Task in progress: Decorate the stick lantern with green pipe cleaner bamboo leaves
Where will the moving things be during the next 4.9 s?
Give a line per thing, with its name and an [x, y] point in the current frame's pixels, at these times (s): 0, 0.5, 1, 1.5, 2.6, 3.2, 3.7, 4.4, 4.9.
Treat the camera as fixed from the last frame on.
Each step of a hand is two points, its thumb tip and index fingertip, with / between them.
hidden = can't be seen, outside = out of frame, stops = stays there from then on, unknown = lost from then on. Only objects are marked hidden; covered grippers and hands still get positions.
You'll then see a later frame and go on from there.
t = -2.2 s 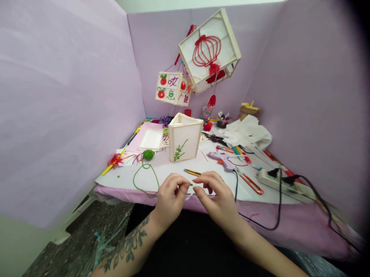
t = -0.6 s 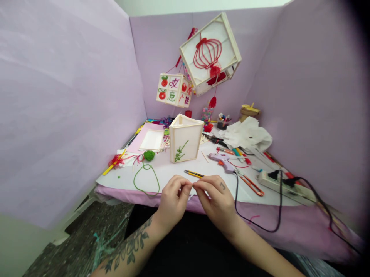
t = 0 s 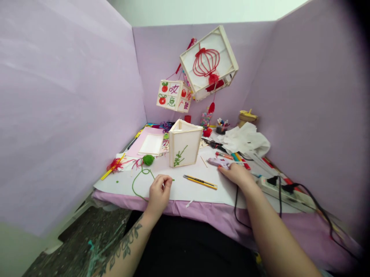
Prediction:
lilac hot glue gun: [220, 162] [214, 158] [195, 164] [194, 164] [193, 163] [194, 164] [208, 165] [204, 170] [204, 170]
short green yarn piece: [173, 180] [174, 181] [175, 183] [176, 183] [176, 182] [176, 182] [175, 180] [186, 191] [186, 191]
left hand: [170, 179]/[171, 182] [171, 180]/[173, 184] [172, 182]/[174, 185] [172, 181]/[175, 184] [172, 181]/[175, 184] [172, 182]/[175, 184] [172, 180]/[174, 184] [183, 188]/[185, 195] [184, 188]/[185, 194]
right hand: [219, 168]/[226, 172] [209, 172]/[207, 167] [194, 171]/[190, 166] [192, 170]/[189, 166] [192, 169]/[189, 166] [192, 170]/[189, 165] [210, 162]/[216, 168] [191, 191]/[187, 191] [191, 190]/[187, 191]

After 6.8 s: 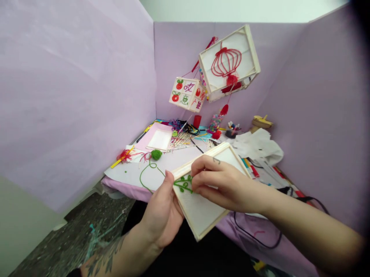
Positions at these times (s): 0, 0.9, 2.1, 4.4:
triangular stick lantern with green bamboo design: [204, 191] [206, 196] [205, 196] [196, 168]
short green yarn piece: [192, 188] [193, 191] [192, 191] [185, 184]
left hand: [171, 168]/[191, 165] [174, 171]/[189, 163] [176, 172]/[190, 164] [159, 173]/[175, 156]

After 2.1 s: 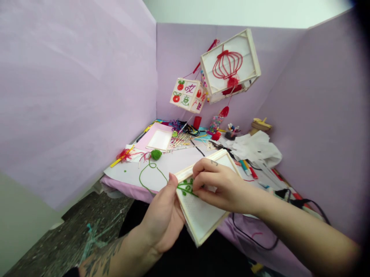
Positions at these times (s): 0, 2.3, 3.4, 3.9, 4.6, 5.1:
triangular stick lantern with green bamboo design: [205, 196] [197, 169] [173, 153] [177, 153] [163, 152] [152, 152]
yellow and black utility knife: hidden hidden [221, 173] [203, 194] [185, 211] [184, 211]
short green yarn piece: [193, 191] [186, 184] [163, 173] [169, 176] [166, 179] [164, 182]
left hand: [176, 172]/[191, 165] [160, 173]/[176, 156] [134, 175]/[143, 154] [139, 182]/[150, 156] unknown

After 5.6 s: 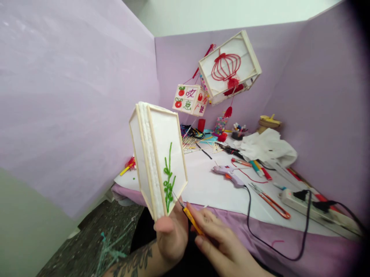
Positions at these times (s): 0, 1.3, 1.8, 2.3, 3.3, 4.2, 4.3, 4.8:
triangular stick lantern with green bamboo design: [160, 159] [163, 160] [163, 160] [165, 160] [169, 159] [172, 158] [173, 158] [189, 164]
yellow and black utility knife: [191, 218] [191, 216] [193, 215] [193, 211] [192, 206] [195, 202] [196, 201] [250, 183]
short green yarn piece: [171, 188] [172, 189] [172, 189] [173, 189] [175, 187] [175, 187] [175, 187] [185, 183]
left hand: [152, 223]/[163, 179] [152, 225]/[173, 182] [149, 223]/[167, 178] unknown
right hand: [196, 236]/[180, 206] [196, 233]/[180, 204] [199, 231]/[183, 204] [201, 227]/[188, 200] [205, 223]/[192, 200] [214, 216]/[200, 198] [214, 216]/[201, 198] [219, 188]/[217, 188]

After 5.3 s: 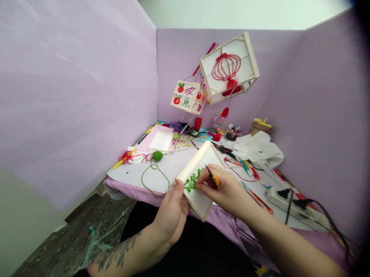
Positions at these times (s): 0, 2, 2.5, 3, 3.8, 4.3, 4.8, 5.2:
triangular stick lantern with green bamboo design: [199, 181] [198, 167] [193, 152] [188, 148] stops
yellow and black utility knife: [213, 177] [243, 150] [203, 129] [196, 143] [211, 201] [219, 199] [244, 202] [263, 207]
short green yarn piece: [195, 185] [188, 178] [184, 165] stops
left hand: [180, 175]/[192, 169] [171, 171]/[183, 162] [178, 173]/[182, 173] [172, 171]/[170, 169] [198, 203]/[201, 208] [204, 209]/[204, 213] [202, 174]/[195, 175] unknown
right hand: [199, 184]/[201, 188] [229, 150]/[225, 143] [208, 134]/[204, 132] [204, 138]/[199, 130] [204, 202]/[207, 200] [207, 206]/[211, 203] [227, 205]/[228, 205] [238, 206]/[238, 208]

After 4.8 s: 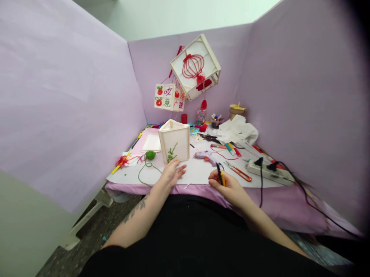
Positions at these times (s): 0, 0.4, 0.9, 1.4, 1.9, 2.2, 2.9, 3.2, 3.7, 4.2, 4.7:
yellow and black utility knife: [221, 175] [233, 175] [212, 169] [214, 193] [214, 167] [237, 149] [203, 145] stops
right hand: [209, 181]/[210, 181] [216, 178]/[218, 181] [196, 178]/[196, 176] [196, 186]/[197, 186] [201, 178]/[200, 174] [233, 155]/[232, 149] [212, 151]/[209, 148] [217, 174]/[215, 176] [185, 183]/[182, 179] [194, 174]/[192, 169] [192, 177]/[190, 181]

